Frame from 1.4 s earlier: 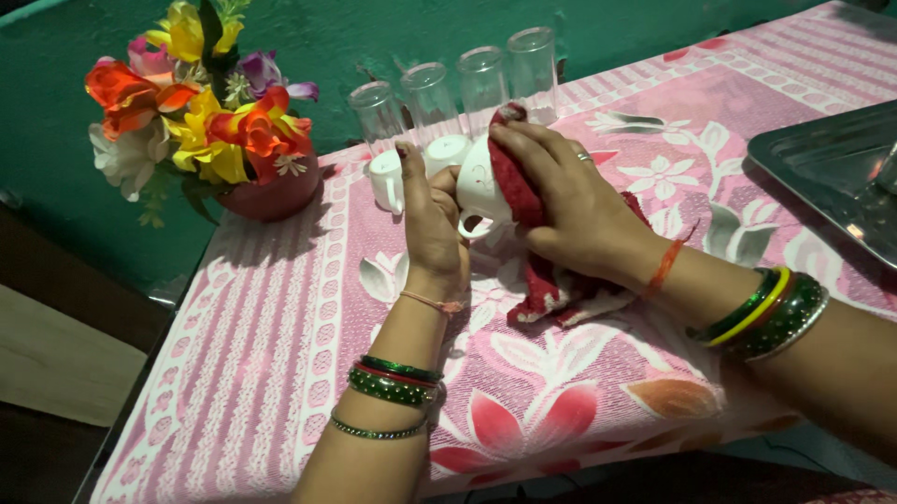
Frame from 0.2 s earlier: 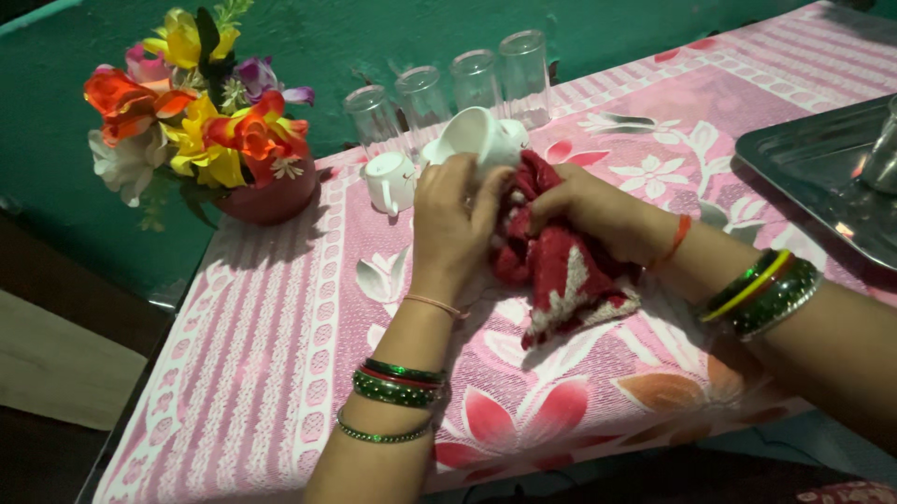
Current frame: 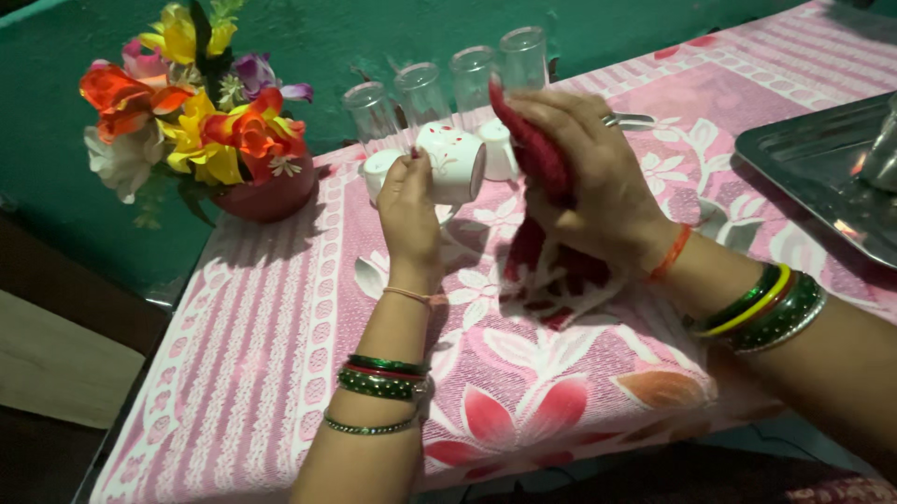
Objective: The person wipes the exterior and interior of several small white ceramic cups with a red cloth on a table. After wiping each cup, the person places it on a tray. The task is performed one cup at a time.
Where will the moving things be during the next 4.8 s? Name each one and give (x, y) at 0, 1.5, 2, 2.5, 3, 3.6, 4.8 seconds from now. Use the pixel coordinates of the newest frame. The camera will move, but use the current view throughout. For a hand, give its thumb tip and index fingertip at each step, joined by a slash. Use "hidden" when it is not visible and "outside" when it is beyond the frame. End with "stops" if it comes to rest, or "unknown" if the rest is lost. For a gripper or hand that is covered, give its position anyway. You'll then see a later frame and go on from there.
white ceramic cup with red floral print: (451, 168) (457, 187) (461, 176) (492, 158) (463, 186) (455, 189) (453, 187)
red cloth with white pattern: (551, 231) (531, 258) (544, 253) (545, 262) (549, 257) (522, 278) (548, 253)
left hand: (417, 149)/(439, 151) (368, 152)/(466, 162) (362, 157)/(456, 160) (437, 163)/(480, 148) (436, 177)/(446, 134) (437, 179)/(454, 149) (414, 156)/(438, 147)
right hand: (539, 176)/(514, 105) (510, 213)/(461, 146) (508, 231)/(473, 122) (500, 216)/(504, 94) (524, 203)/(518, 108) (501, 254)/(470, 193) (528, 212)/(481, 178)

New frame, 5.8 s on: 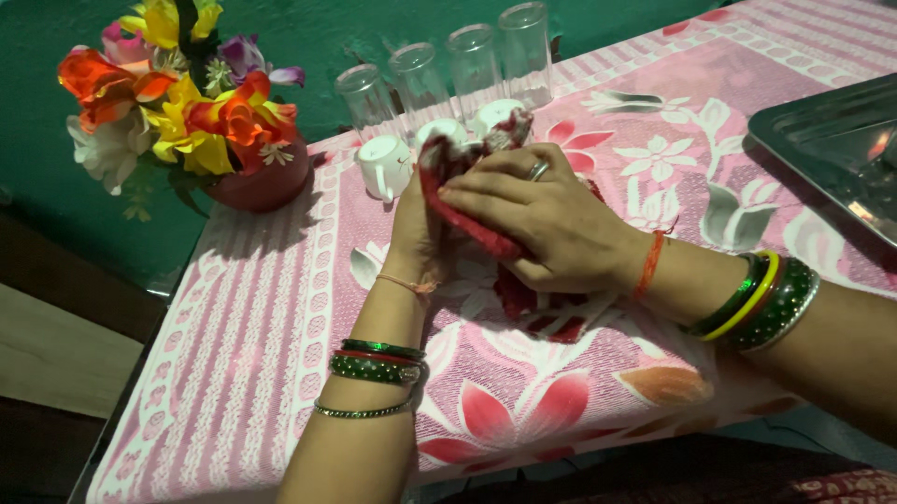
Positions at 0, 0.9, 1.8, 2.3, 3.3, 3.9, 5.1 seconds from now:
white ceramic cup with red floral print: (471, 191) (476, 195) (471, 185) (455, 189) (475, 183) (490, 185) hidden
red cloth with white pattern: (516, 255) (550, 283) (537, 289) (531, 244) (543, 279) (579, 236) (492, 193)
left hand: (430, 148)/(472, 151) (455, 158)/(477, 155) (437, 154)/(460, 153) (420, 144)/(445, 135) (449, 149)/(476, 147) (434, 141)/(485, 146) (355, 157)/(442, 136)
right hand: (498, 248)/(447, 195) (499, 247)/(482, 231) (495, 254)/(476, 226) (518, 183)/(470, 103) (497, 246)/(482, 211) (543, 213)/(507, 178) (462, 224)/(431, 177)

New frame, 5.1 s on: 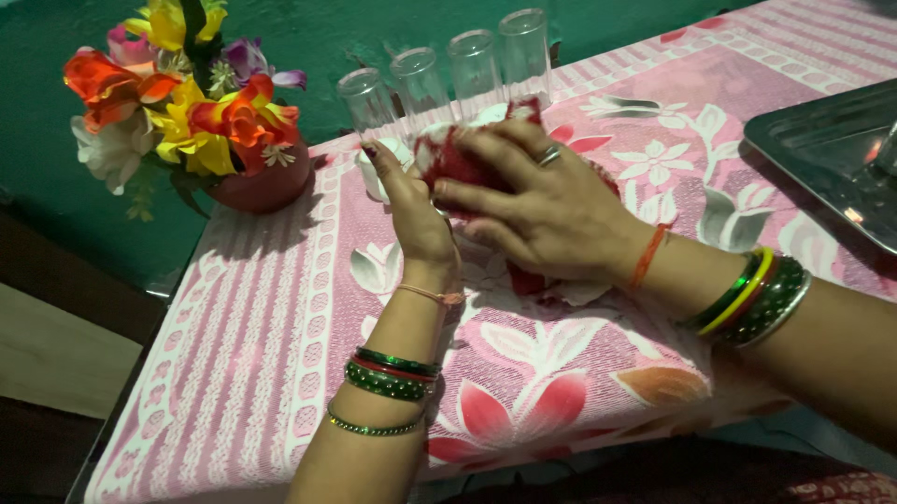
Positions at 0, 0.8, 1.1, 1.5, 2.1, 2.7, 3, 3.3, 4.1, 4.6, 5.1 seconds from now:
white ceramic cup with red floral print: hidden (486, 169) (465, 182) (530, 165) (531, 176) (518, 159) (516, 153) (496, 149) (510, 163) (520, 165) (458, 188)
red cloth with white pattern: (505, 196) (554, 257) (544, 264) (584, 238) (586, 244) (582, 248) (583, 240) (571, 247) (572, 239) (592, 246) (562, 270)
left hand: (369, 157)/(455, 139) (458, 145)/(479, 151) (401, 135)/(470, 148) (528, 182)/(528, 153) (540, 231)/(555, 195) (538, 208)/(540, 173) (534, 209)/(531, 175) (530, 178)/(526, 147) (513, 222)/(525, 197) (534, 222)/(545, 187) (436, 141)/(462, 139)
right hand: (474, 225)/(445, 179) (515, 164)/(491, 119) (482, 195)/(458, 149) (560, 108)/(518, 133) (553, 118)/(519, 133) (541, 126)/(515, 115) (557, 105)/(520, 128) (535, 134)/(509, 115) (554, 109)/(531, 107) (547, 112)/(516, 136) (486, 203)/(468, 147)

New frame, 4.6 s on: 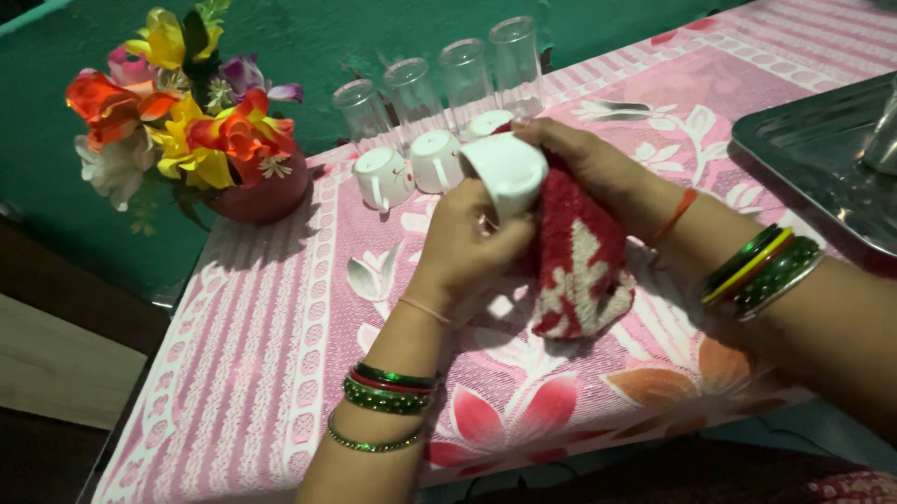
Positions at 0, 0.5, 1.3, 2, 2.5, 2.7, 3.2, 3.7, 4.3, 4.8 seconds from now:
white ceramic cup with red floral print: (505, 172) (445, 196) (455, 197) (464, 198) (502, 160) (473, 169) (481, 179) (455, 186) (470, 187) (483, 156)
red cloth with white pattern: (577, 249) (547, 274) (538, 283) (535, 283) (559, 261) (542, 285) (546, 271) (531, 284) (537, 285) (546, 265)
left hand: (520, 227)/(529, 193) (422, 150)/(447, 148) (366, 168)/(456, 166) (375, 165)/(472, 163) (477, 163)/(490, 166) (460, 164)/(462, 151) (449, 179)/(457, 171) (408, 161)/(446, 166) (445, 164)/(454, 196) (465, 160)/(472, 163)
right hand: (529, 120)/(500, 143) (471, 210)/(451, 156) (461, 219)/(439, 155) (464, 189)/(461, 122) (531, 108)/(525, 126) (481, 181)/(487, 114) (515, 132)/(492, 120) (482, 231)/(454, 127) (497, 222)/(470, 117) (515, 200)/(502, 94)

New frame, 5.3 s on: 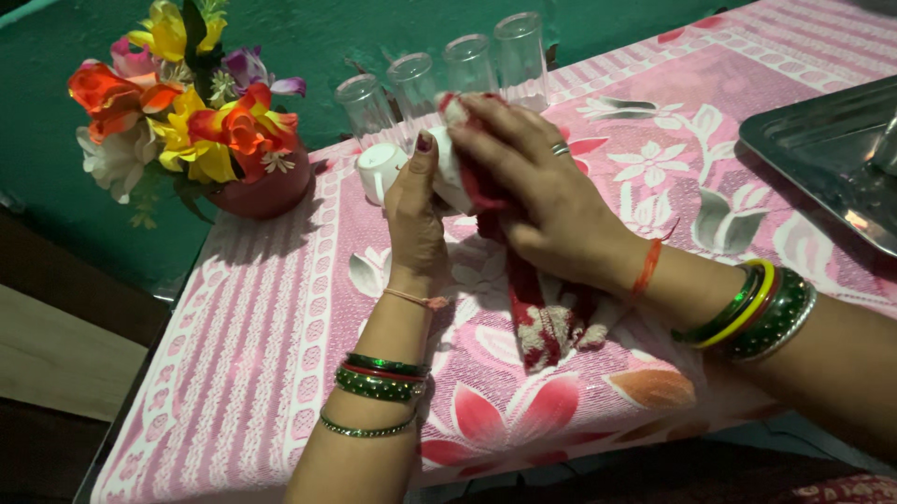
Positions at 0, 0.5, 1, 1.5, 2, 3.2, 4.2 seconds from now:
white ceramic cup with red floral print: (451, 168) (452, 164) (454, 160) (442, 180) (435, 186) (441, 213) (437, 207)
red cloth with white pattern: (540, 280) (530, 295) (529, 275) (523, 287) (525, 290) (533, 300) (533, 298)
left hand: (419, 146)/(456, 148) (408, 144)/(440, 145) (404, 144)/(440, 156) (404, 152)/(437, 159) (401, 165)/(428, 161) (366, 154)/(438, 160) (350, 151)/(439, 181)
right hand: (501, 218)/(459, 128) (488, 231)/(442, 157) (493, 200)/(481, 86) (486, 205)/(460, 119) (477, 207)/(445, 141) (473, 228)/(431, 178) (481, 229)/(431, 168)

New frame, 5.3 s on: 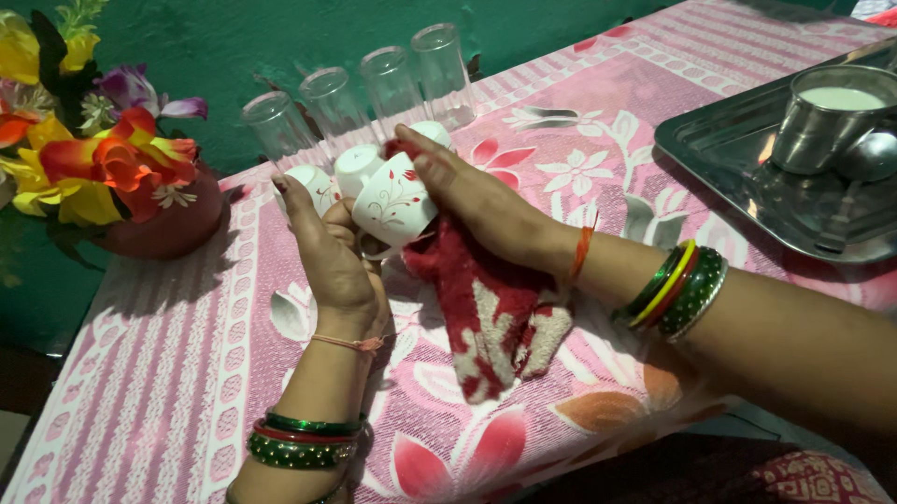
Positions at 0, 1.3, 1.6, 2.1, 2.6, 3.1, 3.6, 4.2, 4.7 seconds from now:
white ceramic cup with red floral print: (394, 200) hidden (372, 224) (398, 204) (403, 209) hidden hidden (388, 183) (369, 205)
red cloth with white pattern: (481, 287) (479, 316) (481, 312) (475, 291) (484, 294) (484, 324) (486, 326) (484, 287) (481, 310)
left hand: (276, 189)/(363, 188) (281, 194)/(378, 190) (274, 189)/(371, 196) (353, 176)/(386, 184) (361, 186)/(390, 195) (284, 204)/(360, 195) (289, 214)/(353, 187) (332, 178)/(360, 159) (343, 169)/(373, 168)
right hand: (419, 164)/(398, 128) (394, 261)/(367, 207) (401, 222)/(379, 167) (421, 162)/(412, 139) (414, 176)/(412, 140) (404, 258)/(361, 211) (409, 268)/(365, 220) (446, 221)/(401, 198) (429, 246)/(382, 141)

